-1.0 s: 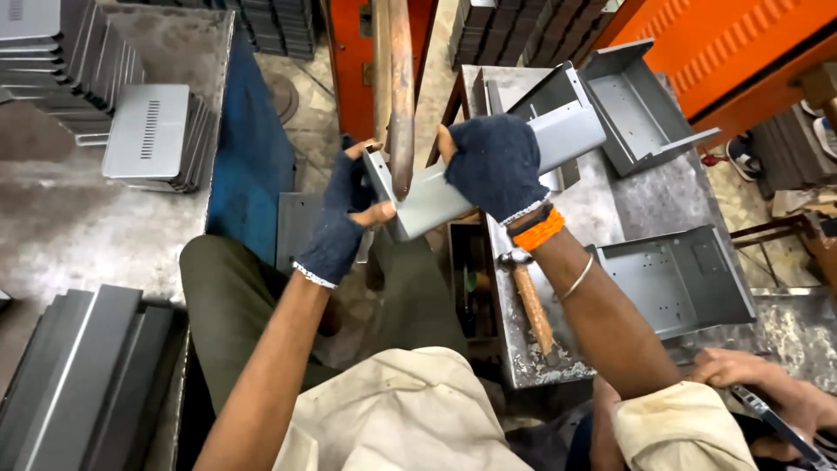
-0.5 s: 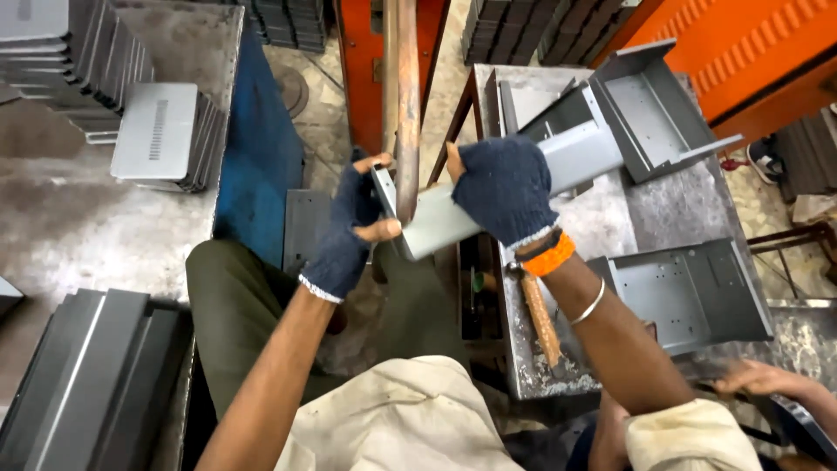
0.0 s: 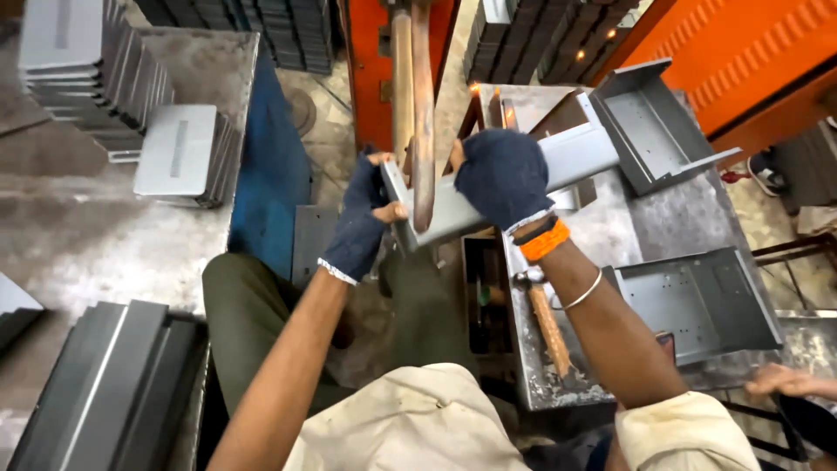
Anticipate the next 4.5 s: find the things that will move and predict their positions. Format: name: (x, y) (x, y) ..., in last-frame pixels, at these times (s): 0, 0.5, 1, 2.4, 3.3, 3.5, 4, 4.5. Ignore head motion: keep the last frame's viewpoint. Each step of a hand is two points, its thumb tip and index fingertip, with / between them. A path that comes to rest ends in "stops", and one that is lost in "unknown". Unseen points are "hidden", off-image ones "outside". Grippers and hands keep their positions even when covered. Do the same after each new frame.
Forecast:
grey sheet-metal enclosure with vent slots: (502, 177) (498, 196) (416, 309) (312, 168) (323, 173) (326, 169) (327, 174) (358, 307)
left hand: (410, 210)/(389, 159) (318, 192)/(394, 174) (320, 283)/(340, 294) (387, 171)/(381, 155) (396, 162)/(388, 154) (408, 145)/(388, 142) (401, 166)/(392, 162) (442, 273)/(422, 304)
right hand: (459, 157)/(466, 163) (453, 177)/(466, 183) (483, 266)/(467, 274) (423, 231)/(442, 182) (458, 189)/(443, 174) (468, 182)/(448, 164) (469, 191)/(447, 183) (501, 246)/(480, 266)

